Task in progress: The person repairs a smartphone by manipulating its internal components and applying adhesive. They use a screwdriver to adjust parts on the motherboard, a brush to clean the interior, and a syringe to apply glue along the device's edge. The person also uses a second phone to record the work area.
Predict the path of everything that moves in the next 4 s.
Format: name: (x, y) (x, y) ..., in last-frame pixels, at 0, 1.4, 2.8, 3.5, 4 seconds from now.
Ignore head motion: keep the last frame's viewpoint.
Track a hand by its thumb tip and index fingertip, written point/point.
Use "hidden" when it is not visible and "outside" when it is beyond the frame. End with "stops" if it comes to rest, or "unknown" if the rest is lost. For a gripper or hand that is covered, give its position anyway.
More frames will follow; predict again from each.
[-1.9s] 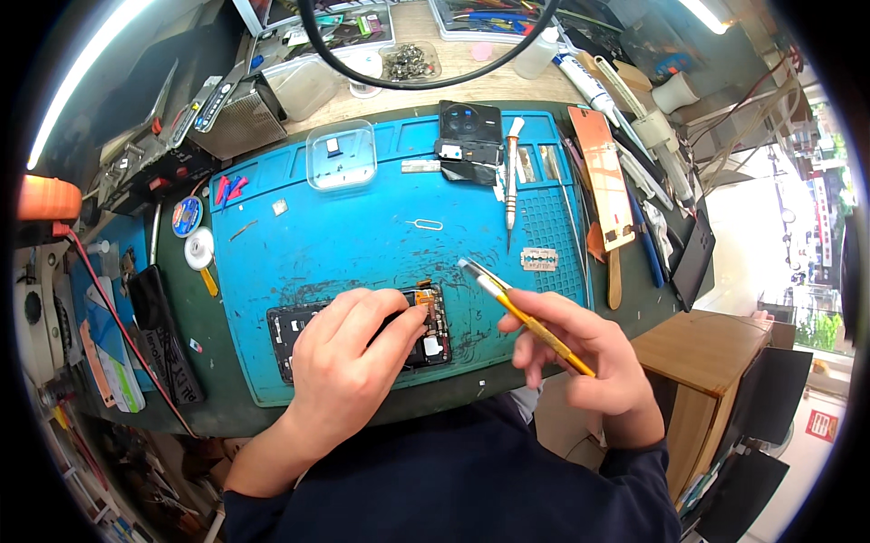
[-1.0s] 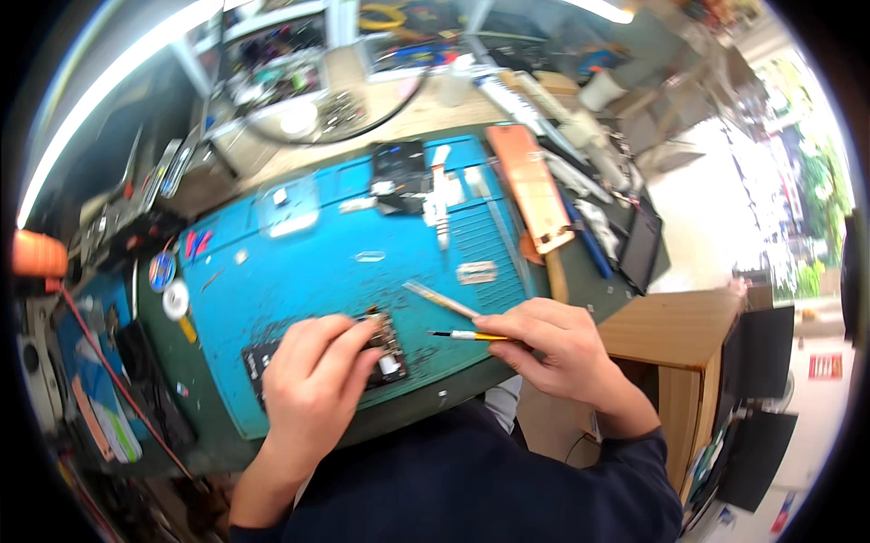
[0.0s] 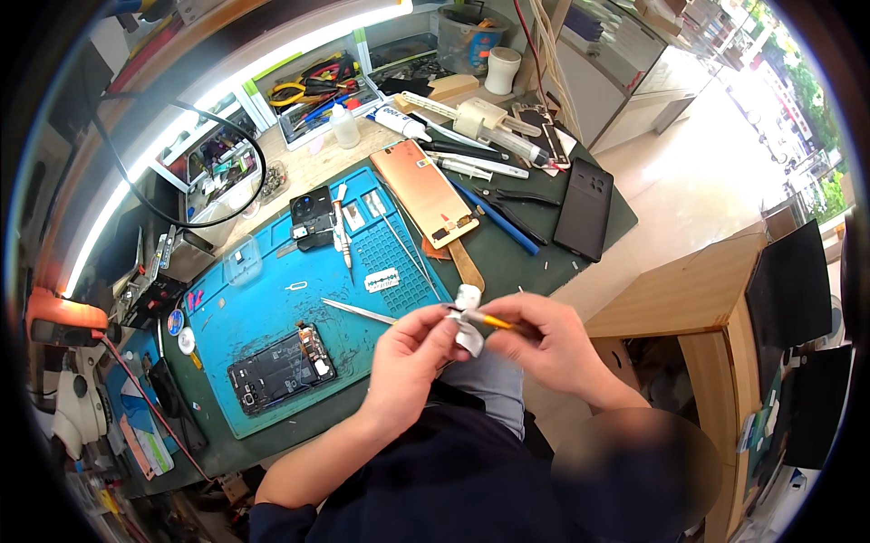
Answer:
yellow-handled brush: (500, 323) (538, 344) (359, 309) hidden hidden
metal tweezers: hidden (506, 339) (345, 307) stops
slim metal craft knife: (362, 311) hidden (352, 327) stops
crumpled white tissue: (468, 320) (415, 291) (522, 169) stops
left hand: (447, 323)/(458, 308) (408, 296)/(419, 285) (338, 387)/(317, 351) stops
right hand: (490, 335)/(488, 316) (510, 352)/(510, 330) (377, 328)/(347, 314) stops

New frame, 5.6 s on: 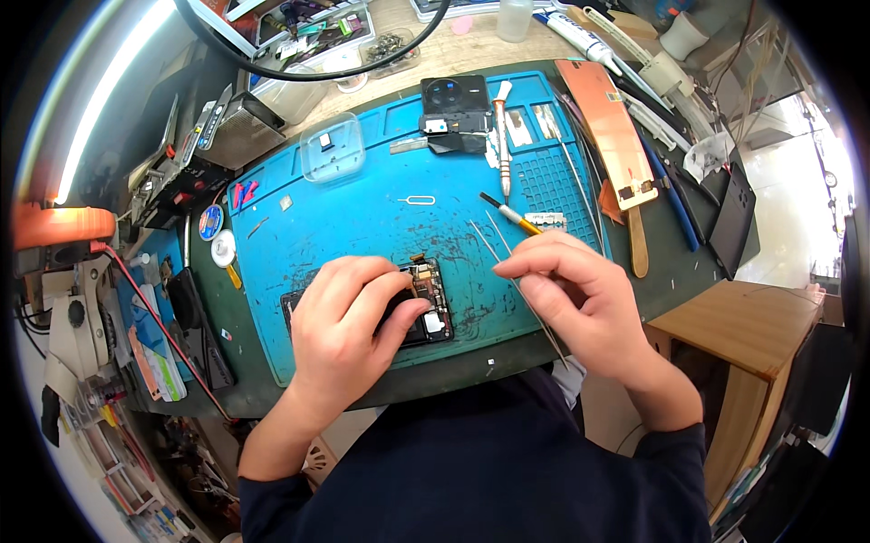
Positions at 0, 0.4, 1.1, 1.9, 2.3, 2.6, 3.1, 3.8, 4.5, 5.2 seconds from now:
metal tweezers: (522, 288) (510, 348) (492, 325) (520, 342) (525, 347) (526, 354) (523, 357) (479, 368) (504, 346) (484, 295)
slim metal craft knife: hidden (468, 317) (463, 304) (494, 309) (494, 311) (495, 322) (492, 323) hidden hidden (504, 240)
small dark phone component: hidden hidden hidden hidden hidden hidden hidden (430, 285) (451, 264) hidden
left hand: (408, 302)/(404, 281) (401, 297)/(399, 283) (407, 302)/(404, 283) (417, 321)/(425, 306) (419, 312)/(422, 304) (416, 310)/(419, 302) (413, 312)/(420, 300) (389, 325)/(408, 309) (393, 323)/(408, 307) (351, 339)/(340, 304)
right hand: (532, 280)/(503, 270) (476, 357)/(481, 333) (472, 319)/(460, 293) (506, 325)/(500, 301) (499, 323)/(498, 302) (493, 327)/(494, 309) (488, 328)/(489, 311) (463, 352)/(466, 336) (496, 324)/(496, 313) (504, 266)/(494, 243)

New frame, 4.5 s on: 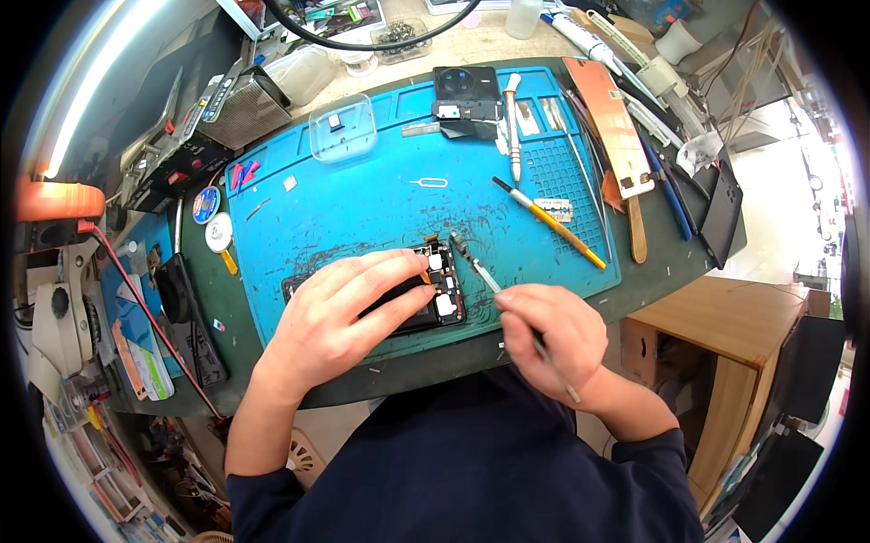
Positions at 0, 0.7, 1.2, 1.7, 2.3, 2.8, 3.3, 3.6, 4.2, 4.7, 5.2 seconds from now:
black smartphone with open back: (375, 292) (371, 299) (368, 300) (369, 304) (390, 282) (358, 296) (344, 267) (348, 280) (321, 280) stops
yellow-handled brush: (549, 221) (549, 221) (549, 221) (549, 221) (549, 221) (510, 251) (553, 151) (566, 169) stops
metal tweezers: (523, 323) (511, 267) (530, 147) (579, 153) stops
slim metal craft knife: hidden (514, 224) (512, 131) hidden hidden hidden hidden hidden hidden hidden hidden
double-edge razor blade: (553, 209) (553, 209) (553, 209) (553, 209) (553, 209) (553, 209) (553, 209) (547, 212) (412, 228) (416, 241) (417, 245)
left hand: (400, 309)/(418, 291) (357, 325)/(349, 286) (354, 350)/(326, 263) (345, 311)/(332, 293) (353, 334)/(314, 300) (309, 279)/(302, 235) (306, 273)/(298, 222) (321, 294)/(304, 225) (304, 291)/(278, 214) (300, 298)/(268, 215) (298, 295)/(267, 213)
right hand: (505, 308)/(508, 295) (513, 250)/(505, 225) (525, 137)/(521, 120) (563, 204)/(551, 181) (439, 300)/(424, 278) (512, 276)/(516, 248) (553, 214)/(562, 194) (552, 219)/(560, 204) (412, 240)/(420, 227) (416, 252)/(426, 238) (416, 251)/(427, 238)

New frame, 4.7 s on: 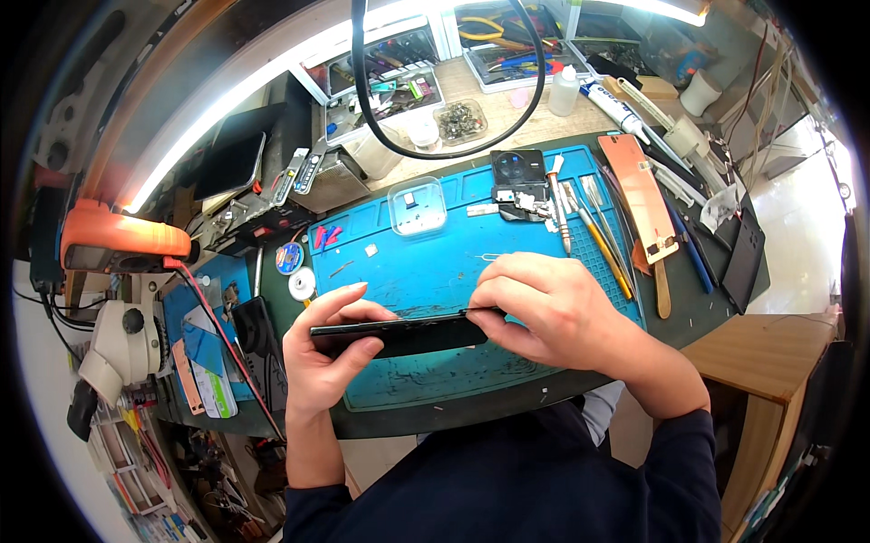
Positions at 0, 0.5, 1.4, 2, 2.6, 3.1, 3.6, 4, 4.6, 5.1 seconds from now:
black smartphone with open back: (405, 334) (404, 332) (392, 340) (400, 331) (465, 326) (456, 344) stops
left hand: (382, 347)/(356, 279) (380, 345)/(356, 277) (380, 347)/(350, 274) (381, 341)/(351, 264) (436, 310)/(417, 275) (344, 440)/(306, 429) outside outside outside outside
right hand: (480, 317)/(488, 308) (480, 316)/(489, 307) (458, 325)/(471, 317) (472, 329)/(473, 298) (506, 362)/(468, 323) (492, 345)/(477, 319) unknown

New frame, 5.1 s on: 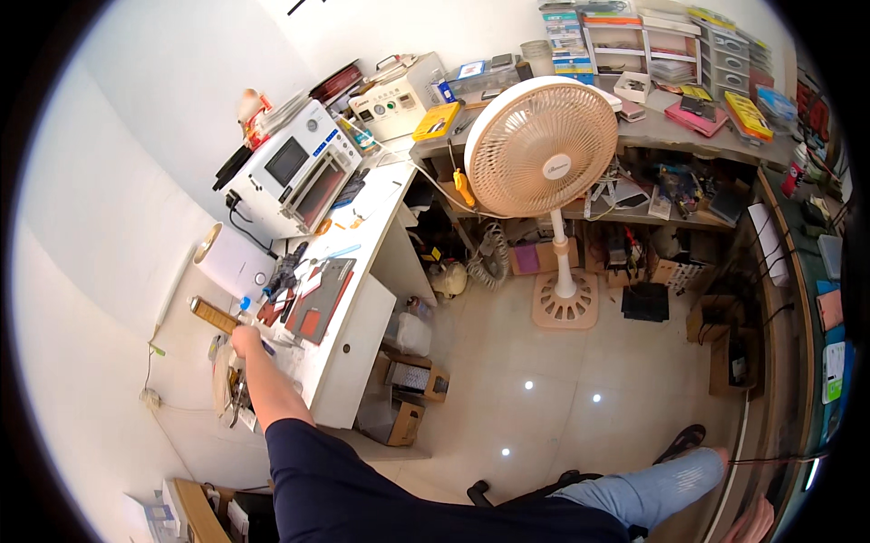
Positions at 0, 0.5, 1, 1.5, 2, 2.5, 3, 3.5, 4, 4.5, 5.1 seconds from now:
thin metal pry blade with blue and black handle: (264, 346) (500, 250) hidden hidden hidden hidden hidden hidden hidden hidden hidden
left hand: (245, 332)/(245, 334) (483, 260)/(473, 248) unknown
right hand: (752, 504)/(763, 493) (722, 530)/(738, 515) unknown

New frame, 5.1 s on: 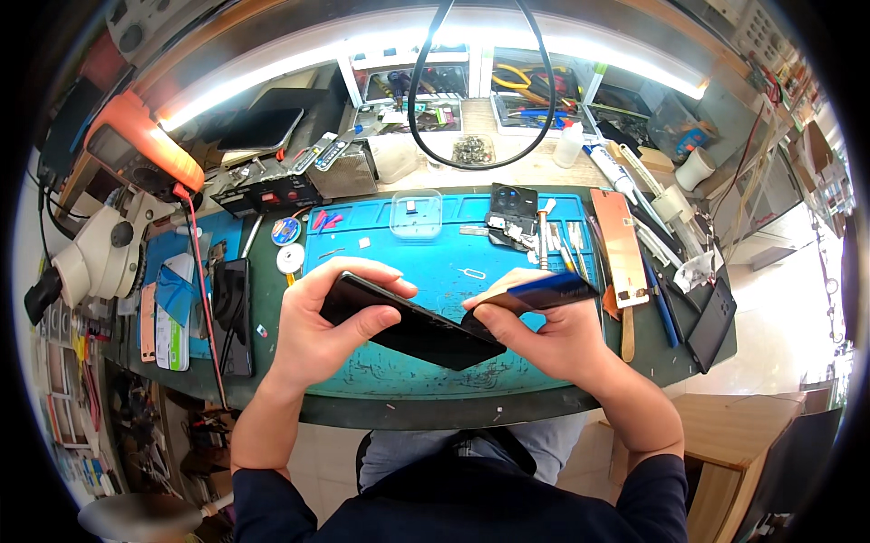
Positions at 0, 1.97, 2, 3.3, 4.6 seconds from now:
black smartphone with open back: (412, 322) (420, 316) (418, 316) (384, 332) hidden
thin metal pry blade with blue and black handle: (530, 296) (505, 259) (501, 260) (437, 269) hidden
small translucent squeeze bottle: (568, 145) (568, 145) (568, 145) (578, 143) (421, 357)
left hand: (398, 316)/(394, 273) (425, 322)/(434, 282) (422, 319)/(430, 280) (377, 329)/(395, 285) unknown
right hand: (483, 312)/(473, 303) (476, 321)/(472, 309) (475, 324)/(471, 312) (569, 150)/(586, 123) (512, 344)/(455, 309)

